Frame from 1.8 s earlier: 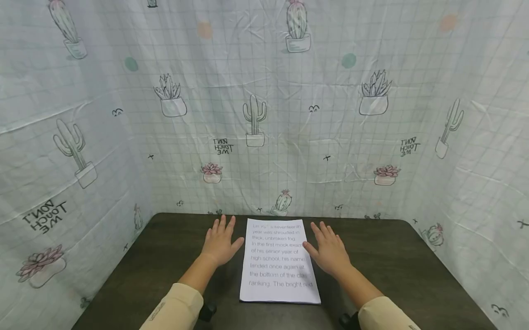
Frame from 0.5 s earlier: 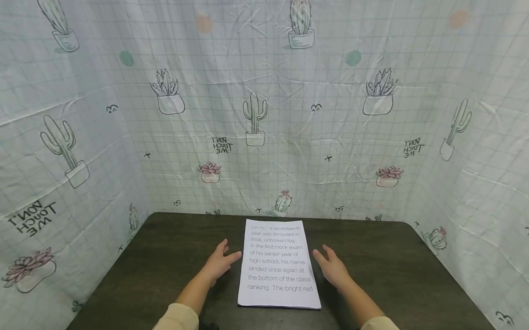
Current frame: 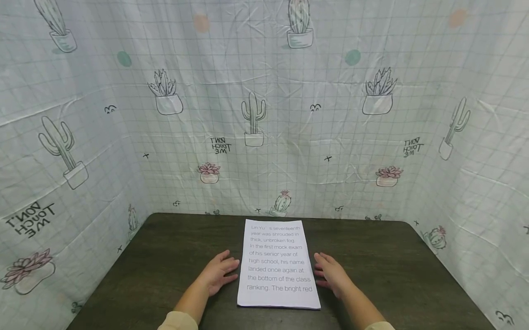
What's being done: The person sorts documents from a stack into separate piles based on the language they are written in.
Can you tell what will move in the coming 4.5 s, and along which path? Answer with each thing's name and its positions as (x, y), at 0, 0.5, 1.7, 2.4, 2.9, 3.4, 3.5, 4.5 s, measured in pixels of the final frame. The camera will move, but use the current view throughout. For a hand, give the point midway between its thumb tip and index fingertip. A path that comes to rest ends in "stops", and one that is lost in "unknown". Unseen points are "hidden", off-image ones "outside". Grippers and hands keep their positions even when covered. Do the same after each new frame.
white sheet with English text: (276, 260) (276, 260) (274, 260) (274, 256) (276, 247) (282, 240) (285, 237) (314, 232)
left hand: (243, 255) (248, 259) (251, 264) (252, 260) (253, 254) (257, 246) (259, 246) (288, 240)
right hand: (326, 253) (324, 255) (314, 268) (314, 267) (318, 262) (324, 252) (327, 251) (361, 247)

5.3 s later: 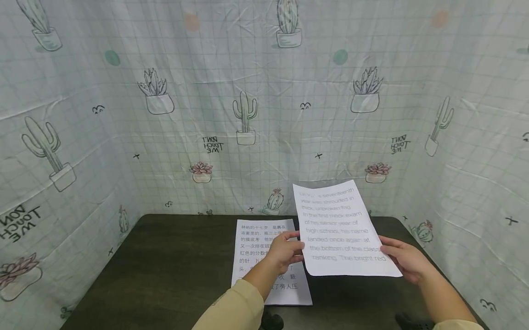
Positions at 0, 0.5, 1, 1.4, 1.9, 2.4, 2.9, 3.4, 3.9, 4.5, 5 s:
white sheet with English text: (337, 227) (349, 231) (351, 240) (351, 248) (349, 257) stops
left hand: (312, 238) (323, 240) (327, 250) (330, 256) (332, 263) (332, 266) (321, 259) (291, 247) (259, 238) (232, 237) (234, 250)

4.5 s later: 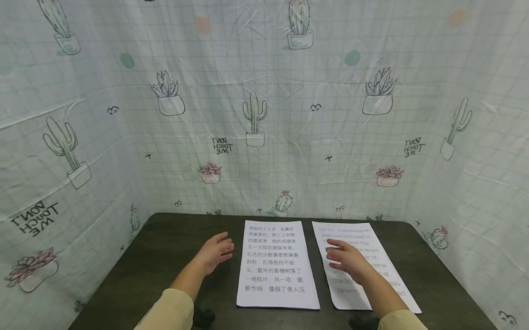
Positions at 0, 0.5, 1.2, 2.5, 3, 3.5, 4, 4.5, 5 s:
white sheet with Chinese text: (275, 261) (275, 261) (275, 261) (274, 261) (277, 256) (278, 245) (267, 235) (242, 229) (223, 231)
left hand: (240, 238) (241, 251) (248, 264) (252, 267) (254, 261) (254, 254) (241, 248) (217, 242) (196, 244)
right hand: (336, 245) (325, 257) (322, 267) (318, 270) (319, 269) (321, 262) (312, 247) (288, 241) (268, 243)

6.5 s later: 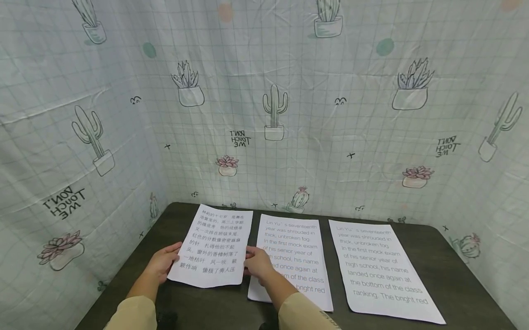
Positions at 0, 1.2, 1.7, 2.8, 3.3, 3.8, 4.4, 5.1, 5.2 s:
left hand: (191, 249) (191, 234) (208, 225) (251, 224) (257, 235) (260, 250) (260, 263) (268, 265) (267, 264)
right hand: (255, 254) (255, 247) (269, 239) (311, 232) (329, 246) (335, 261) (336, 271) (331, 274) (331, 275)

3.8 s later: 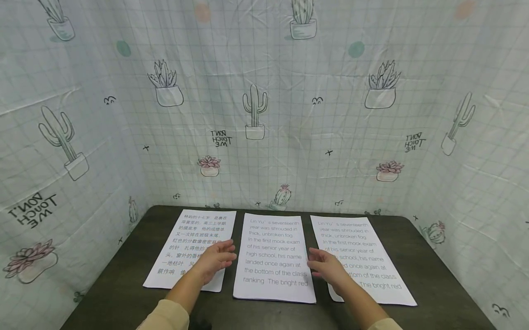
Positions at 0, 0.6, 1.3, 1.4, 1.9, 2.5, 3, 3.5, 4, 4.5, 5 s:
white sheet with English text: (274, 255) (274, 255) (273, 257) (273, 257) (273, 256) (273, 255) (274, 254) (276, 252) (275, 237) (281, 229) (297, 227)
left hand: (244, 248) (244, 262) (253, 263) (252, 262) (251, 264) (250, 260) (252, 261) (254, 258) (254, 249) (257, 248) (274, 248)
right hand: (317, 255) (318, 264) (314, 267) (314, 268) (313, 270) (312, 270) (313, 270) (313, 270) (318, 261) (327, 252) (345, 251)

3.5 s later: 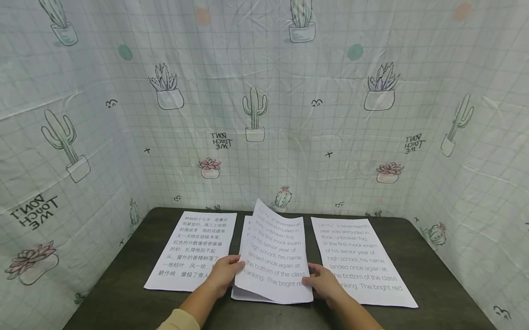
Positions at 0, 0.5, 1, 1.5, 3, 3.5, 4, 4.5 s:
white sheet with English text: (276, 253) (275, 239) (281, 231) (297, 228) (350, 233) (352, 240) (351, 248) (351, 257)
left hand: (255, 259) (255, 251) (257, 249) (274, 249) (331, 253) (331, 257) (333, 264) (333, 268)
right hand: (313, 271) (319, 262) (327, 253) (345, 253) unknown

